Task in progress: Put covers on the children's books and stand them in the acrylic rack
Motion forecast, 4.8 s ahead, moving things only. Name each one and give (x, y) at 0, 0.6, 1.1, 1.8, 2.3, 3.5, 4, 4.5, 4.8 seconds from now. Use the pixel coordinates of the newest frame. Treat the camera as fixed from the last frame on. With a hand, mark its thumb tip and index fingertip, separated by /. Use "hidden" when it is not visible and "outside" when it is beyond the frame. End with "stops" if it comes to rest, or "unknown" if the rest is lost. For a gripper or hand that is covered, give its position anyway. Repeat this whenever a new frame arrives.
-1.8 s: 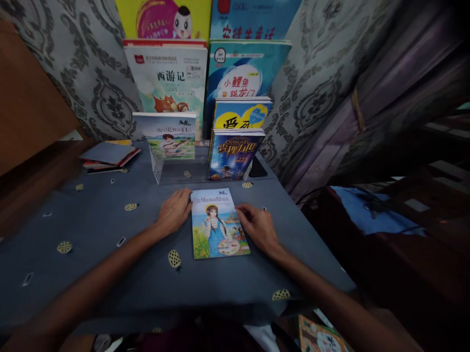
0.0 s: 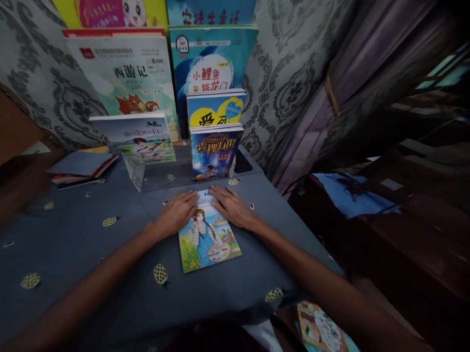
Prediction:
left hand: (196, 207)/(201, 199) (206, 202)/(215, 194) (209, 204)/(217, 196) (208, 209)/(220, 207) (214, 224)/(227, 222) (209, 274)/(232, 269) (170, 289)/(198, 279) (175, 267)/(193, 255) (178, 229)/(187, 219)
right hand: (212, 202)/(207, 191) (216, 204)/(211, 192) (221, 213)/(214, 201) (227, 226)/(218, 215) (234, 242)/(222, 228) (248, 274)/(232, 257) (250, 273)/(231, 255) (232, 273)/(216, 257) (200, 263)/(190, 245)

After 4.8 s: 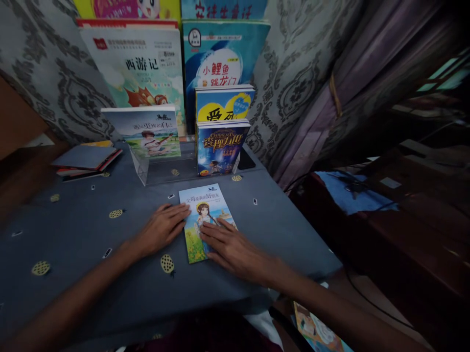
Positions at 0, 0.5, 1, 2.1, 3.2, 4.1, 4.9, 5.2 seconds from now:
left hand: (184, 222)/(192, 212) (184, 206)/(193, 198) (186, 207)/(193, 198) (211, 198)/(220, 191) (214, 200)/(220, 196) (215, 203)/(224, 200) (221, 215)/(230, 213) (221, 218)/(232, 217)
right hand: (206, 254)/(196, 237) (193, 220)/(187, 205) (216, 199)/(210, 187) (225, 193)/(215, 178) (230, 204)/(216, 192) (231, 217)/(218, 209) (239, 240)/(226, 226) (241, 244)/(230, 232)

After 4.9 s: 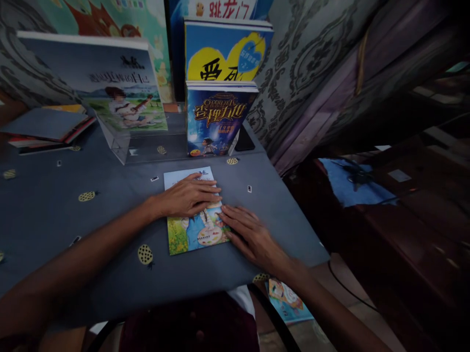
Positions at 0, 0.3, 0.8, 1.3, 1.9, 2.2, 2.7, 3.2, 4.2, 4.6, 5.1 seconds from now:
light blue children's book with a girl on the cover: (195, 209) (195, 209) (195, 209) (195, 209) (195, 209) (195, 209) (195, 209) (195, 209) (191, 158) (188, 207) (188, 209)
left hand: (210, 203)/(220, 200) (209, 206)/(221, 204) (208, 209)/(223, 209) (209, 215)/(225, 216) (214, 232)/(230, 232) (213, 242)/(230, 241) (201, 227)/(215, 214) (171, 191)/(171, 175) (158, 172)/(170, 150) (165, 219)/(186, 213) (159, 217)/(182, 206)
right hand: (227, 231)/(214, 215) (229, 236)/(218, 222) (228, 242)/(221, 235) (229, 242)/(223, 233) (229, 242)/(229, 241) (229, 240)/(233, 243) (229, 241)/(232, 241) (220, 215)/(226, 218) (218, 176)/(213, 169) (214, 199)/(199, 195) (211, 202)/(197, 198)

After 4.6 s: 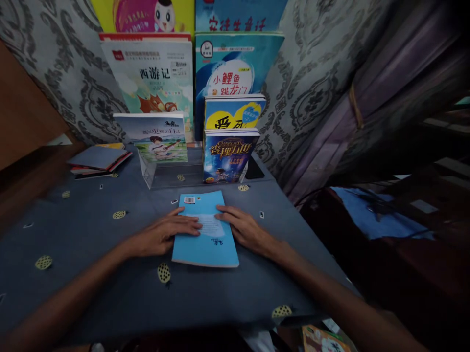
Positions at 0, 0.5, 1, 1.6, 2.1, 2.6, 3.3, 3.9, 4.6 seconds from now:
left hand: (184, 238)/(203, 233) (178, 236)/(199, 227) (189, 211)/(198, 204) (211, 205)/(224, 201) (211, 206)/(224, 202) (213, 205)/(221, 202) (216, 213)/(224, 211) (218, 219)/(226, 217) (217, 235)/(230, 236)
right hand: (228, 223)/(214, 218) (225, 226)/(212, 221) (223, 222)/(215, 213) (223, 222)/(215, 213) (223, 218)/(216, 205) (222, 207)/(214, 197) (223, 208)/(214, 198) (224, 209)/(214, 198) (220, 212)/(214, 198)

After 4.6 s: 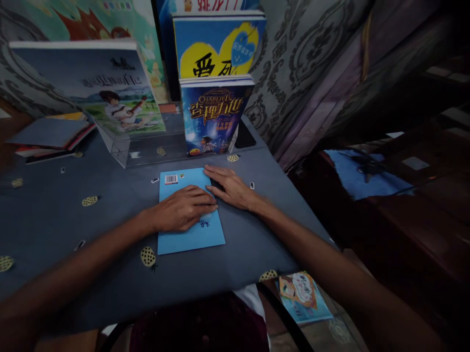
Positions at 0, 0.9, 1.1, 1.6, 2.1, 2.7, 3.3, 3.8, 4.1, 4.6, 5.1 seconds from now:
light blue children's book with a girl on the cover: (189, 209) (189, 209) (189, 209) (189, 209) (189, 209) (189, 209) (189, 212) (191, 254) (194, 292) (187, 195) (164, 208)
left hand: (203, 212)/(218, 212) (207, 248)/(225, 248) (205, 248)/(225, 249) (181, 256)/(203, 255) (146, 258)/(170, 251) (145, 256)/(171, 251) (161, 258)/(178, 233) (158, 331)/(179, 280) (155, 350)/(178, 326) (135, 194)/(160, 193) (158, 178)/(161, 177)
right hand: (207, 187)/(200, 172) (204, 190)/(200, 172) (204, 191)/(200, 173) (205, 193)/(200, 175) (202, 210)/(193, 194) (176, 204)/(167, 185) (194, 207)/(192, 180) (216, 304)/(201, 236) (227, 315)/(207, 294) (221, 206)/(216, 209) (190, 207)/(198, 215)

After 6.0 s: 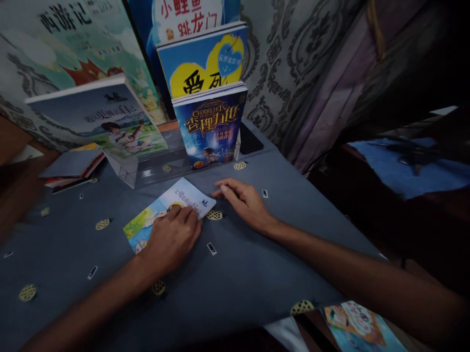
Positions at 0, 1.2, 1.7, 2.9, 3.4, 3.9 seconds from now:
light blue children's book with a girl on the cover: (170, 221) (167, 219) (168, 224) (163, 226) stops
left hand: (199, 219)/(195, 219) (200, 222)/(195, 221) (188, 211)/(193, 204) (180, 257)/(191, 251) (177, 260)/(185, 262) unknown
right hand: (220, 186)/(213, 186) (213, 208)/(204, 210) (196, 186)/(191, 188) (198, 235)/(186, 233) (198, 235)/(182, 227) (199, 238)/(181, 228)

